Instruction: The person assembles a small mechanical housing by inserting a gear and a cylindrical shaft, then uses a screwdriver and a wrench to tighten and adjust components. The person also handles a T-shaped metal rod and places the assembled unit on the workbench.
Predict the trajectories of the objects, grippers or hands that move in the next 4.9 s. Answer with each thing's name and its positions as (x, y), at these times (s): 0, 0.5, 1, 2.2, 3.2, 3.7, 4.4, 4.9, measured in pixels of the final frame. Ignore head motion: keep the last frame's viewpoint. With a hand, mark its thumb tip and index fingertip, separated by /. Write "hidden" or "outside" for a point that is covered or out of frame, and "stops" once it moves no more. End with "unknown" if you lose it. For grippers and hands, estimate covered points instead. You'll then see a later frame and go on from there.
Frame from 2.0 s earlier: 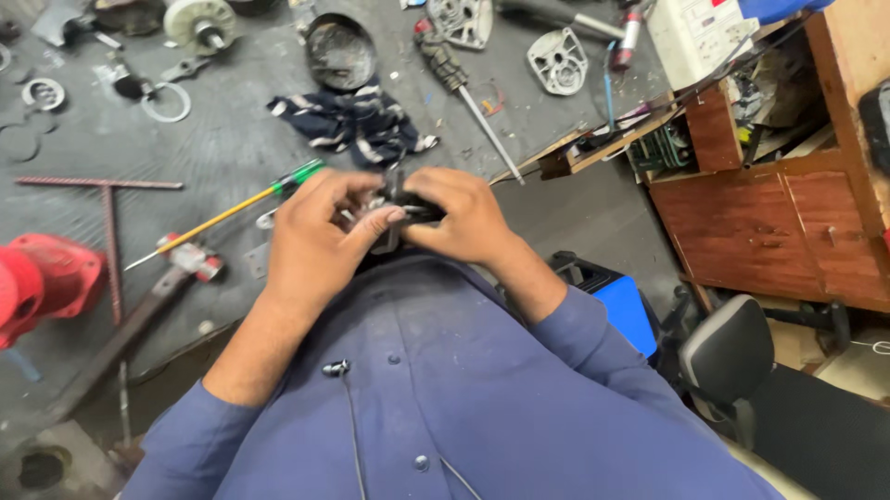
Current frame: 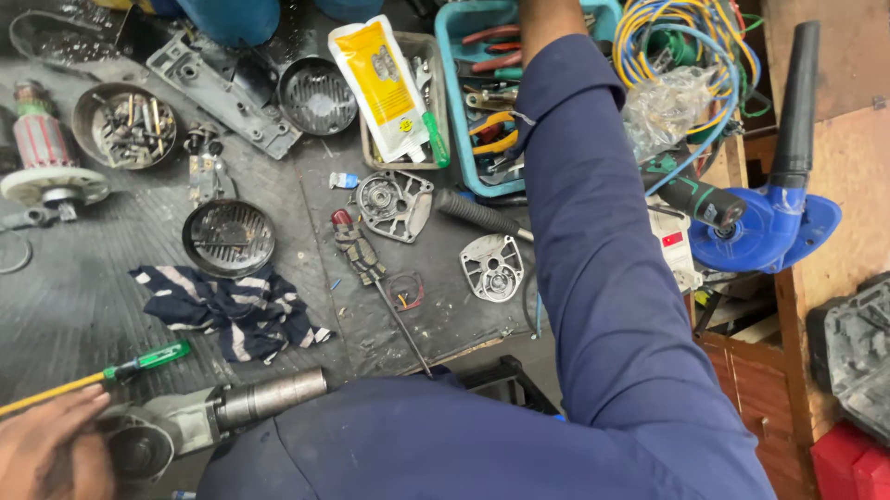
small bearing puller with T-handle: hidden hidden (560, 32) (274, 458) (321, 462) (335, 444) (337, 429) (341, 435)
left hand: (87, 421)/(97, 406) (30, 434)/(40, 419) (45, 423)/(33, 406) outside/(249, 483) outside/(294, 452) outside/(293, 439) outside/(293, 428) (237, 473)/(302, 444)

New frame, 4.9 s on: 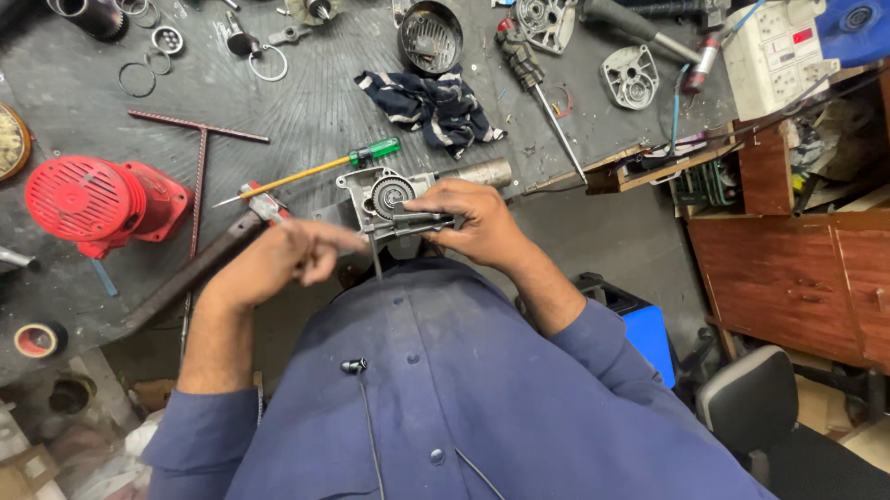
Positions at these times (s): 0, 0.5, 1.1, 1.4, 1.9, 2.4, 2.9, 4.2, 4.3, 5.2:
small bearing puller with T-handle: (409, 222) (397, 223) (400, 232) (376, 229) (383, 214) (360, 215) (370, 221) (411, 241) (396, 242) (387, 244)
left hand: (307, 227)/(369, 248) (261, 231)/(358, 237) (275, 231)/(361, 230) (376, 235)/(364, 208) (382, 221)/(361, 200) (372, 224)/(349, 206) (387, 231)/(362, 208) (457, 274)/(427, 265) (439, 297)/(402, 297) (426, 282)/(359, 285)
right hand: (426, 234)/(408, 203) (415, 233)/(398, 204) (415, 241)/(400, 209) (388, 236)/(379, 209) (398, 245)/(390, 202) (381, 218)/(369, 205) (382, 244)/(375, 213) (398, 261)/(390, 227) (398, 261)/(390, 228) (386, 261)/(378, 229)

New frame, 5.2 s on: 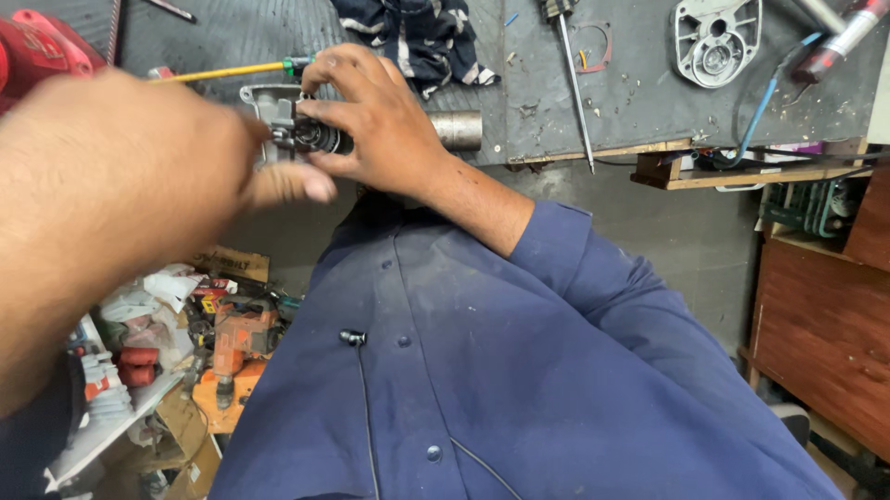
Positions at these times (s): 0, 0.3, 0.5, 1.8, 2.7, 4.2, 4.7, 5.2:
small bearing puller with T-handle: (295, 131) (293, 128) (289, 123) (283, 122) (274, 117) (300, 123) (280, 118) (300, 122)
gear housing with cylindrical shaft: (353, 133) (353, 133) (353, 133) (353, 133) (353, 133) (335, 119) (334, 125) (341, 127)
left hand: (305, 196)/(217, 173) (306, 194)/(216, 171) (310, 208)/(259, 173) (296, 229)/(251, 175) (251, 173)/(214, 123) (263, 162)/(288, 148) (241, 132)/(241, 122) (317, 152)/(313, 154)
right hand: (318, 158)/(306, 109) (318, 156)/(304, 108) (316, 155)/(302, 107) (303, 149)/(293, 104) (301, 144)/(289, 95) (306, 141)/(289, 87) (308, 146)/(301, 103) (323, 138)/(302, 89)

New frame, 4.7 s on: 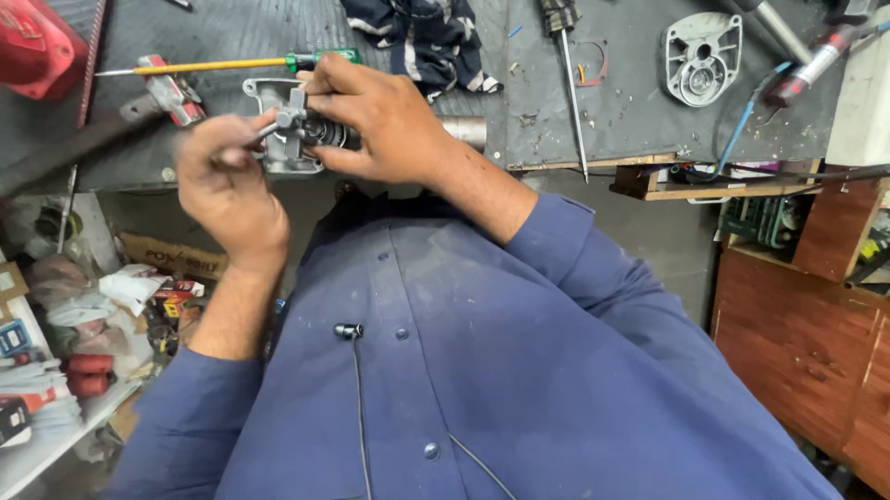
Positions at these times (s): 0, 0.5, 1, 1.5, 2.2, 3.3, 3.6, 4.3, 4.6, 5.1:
small bearing puller with T-handle: (292, 124) (312, 129) (333, 134) (363, 134) hidden (392, 156) (399, 148) (424, 127) (412, 136) (432, 97)
gear housing with cylindrical shaft: (350, 133) (355, 135) (383, 146) (414, 138) (451, 150) (425, 156) (424, 151) (420, 173) stops
left hand: (255, 138)/(254, 126) (332, 160)/(327, 163) (279, 77)/(295, 75) (339, 187)/(345, 184) (426, 197)/(438, 174) (328, 135)/(355, 133) (393, 223)/(376, 166) (463, 249)/(446, 232) (410, 192)/(392, 140) (394, 107)/(426, 77)
right hand: (316, 152)/(312, 109) (328, 144)/(311, 93) (351, 160)/(346, 115) (373, 158)/(365, 116) (402, 170)/(416, 136) (397, 182)/(390, 126) (396, 180)/(397, 124) (413, 168)/(421, 129) (409, 165)/(413, 124) (445, 111)/(442, 102)

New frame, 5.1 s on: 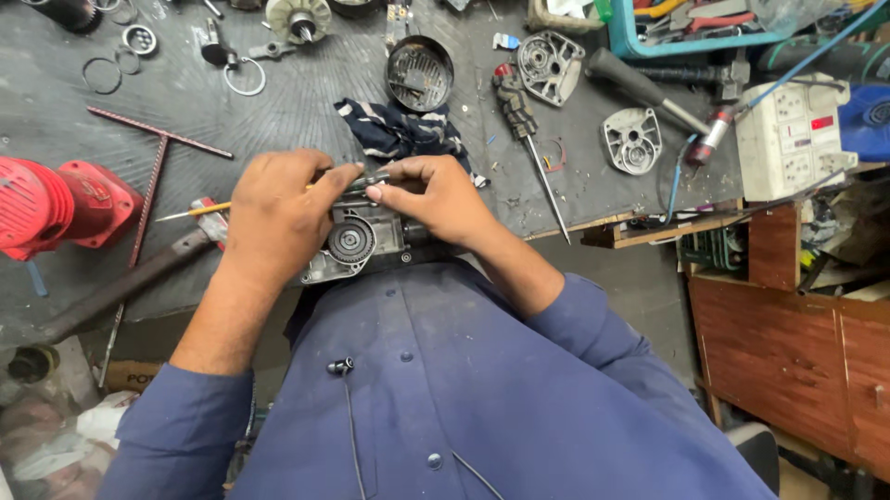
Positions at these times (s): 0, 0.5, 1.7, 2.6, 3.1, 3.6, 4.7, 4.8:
small bearing puller with T-handle: (364, 183) (349, 186) (304, 182) stops
dark striped rag: (406, 133) (406, 133) (417, 161) hidden hidden hidden (416, 192) (416, 192)
metal gearbox cover plate: (551, 67) (551, 67) (551, 67) (551, 67) (551, 67) (551, 67) (588, 117) (599, 145)
small ball bearing: hidden (384, 174) (438, 111) stops
left hand: (330, 196)/(353, 169) (350, 189)/(346, 150) (373, 203)/(371, 180) (473, 179)/(471, 160) unknown
right hand: (378, 193)/(376, 186) (396, 162)/(380, 182) (454, 196)/(465, 177) (424, 238)/(430, 181) (437, 167)/(419, 168) (409, 296)/(397, 252) (582, 155)/(641, 97) (590, 183)/(661, 141)

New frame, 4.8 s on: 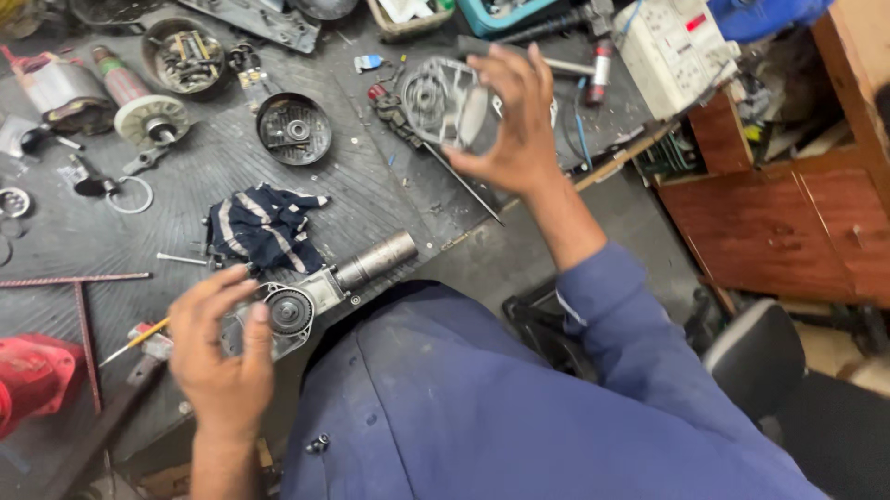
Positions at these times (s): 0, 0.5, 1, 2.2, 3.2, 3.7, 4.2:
metal gearbox cover plate: (446, 103) (539, 289) (715, 293) outside outside outside outside
left hand: (261, 303)/(249, 286) (495, 304)/(507, 284) (709, 286)/(716, 273) outside outside outside outside
right hand: (450, 145)/(481, 77) (539, 332)/(599, 285) (715, 314)/(780, 274) outside outside outside outside

